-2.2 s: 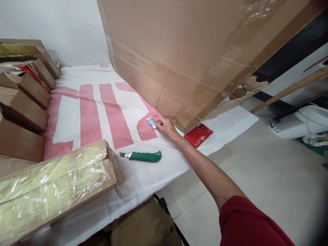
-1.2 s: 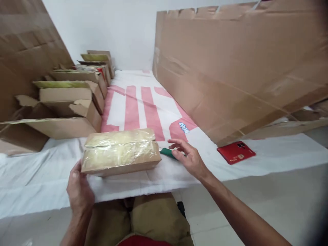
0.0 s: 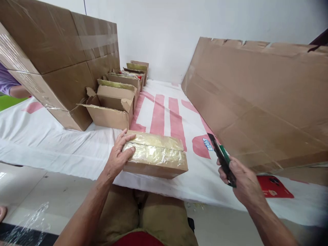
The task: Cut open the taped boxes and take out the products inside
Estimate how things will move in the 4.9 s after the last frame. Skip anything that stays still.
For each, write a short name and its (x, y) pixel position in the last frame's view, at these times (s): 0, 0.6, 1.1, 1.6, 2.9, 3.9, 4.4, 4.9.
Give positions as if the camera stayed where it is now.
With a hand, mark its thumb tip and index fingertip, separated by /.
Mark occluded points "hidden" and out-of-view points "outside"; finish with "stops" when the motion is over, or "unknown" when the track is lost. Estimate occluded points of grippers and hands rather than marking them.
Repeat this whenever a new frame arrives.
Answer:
green utility knife: (223, 161) (152, 145) (151, 147) (175, 147) (201, 173) stops
small cardboard box with yellowish tape: (155, 154) (153, 156) (152, 156) (153, 155) (151, 155) (149, 161) (150, 154) (150, 153)
left hand: (134, 147)/(135, 137) (129, 153)/(135, 136) (128, 154)/(134, 136) (129, 153)/(133, 136) (129, 158)/(122, 147) (133, 169)/(122, 165) (112, 154)/(112, 142) (144, 152)/(139, 154)
right hand: (225, 158)/(217, 157) (157, 148)/(154, 147) (160, 149)/(161, 151) (188, 148)/(195, 159) (196, 167)/(191, 160) (160, 169)/(157, 152) (162, 147)/(158, 136) (162, 153)/(168, 153)

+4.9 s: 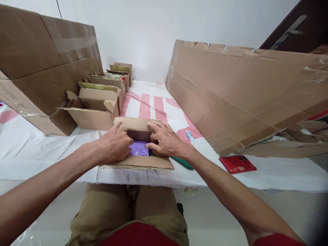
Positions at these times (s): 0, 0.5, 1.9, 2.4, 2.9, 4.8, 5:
small cardboard box with yellowish tape: (137, 149) (142, 142) (132, 138) (125, 142) (115, 141) (145, 126) (149, 124)
purple tissue pack: (138, 149) (138, 149) (138, 149) (138, 149) (133, 149) (200, 136) (197, 146)
left hand: (129, 147)/(125, 150) (114, 158)/(115, 146) (116, 157)/(116, 145) (116, 157)/(116, 145) (115, 157)/(114, 145) (131, 140)/(121, 132) (127, 154)/(120, 146)
right hand: (146, 146)/(152, 146) (167, 144)/(167, 144) unknown

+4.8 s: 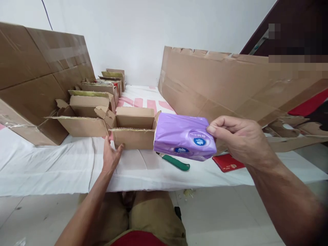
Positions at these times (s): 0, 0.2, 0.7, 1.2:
purple tissue pack: (184, 137) (183, 146) (141, 161) (148, 141)
left hand: (123, 145)/(112, 137) (118, 160)/(112, 151) (123, 173)/(118, 147) (127, 156)/(121, 128)
right hand: (204, 127)/(212, 136) (197, 136)/(206, 146) (166, 155)/(166, 156) (158, 161)/(159, 132)

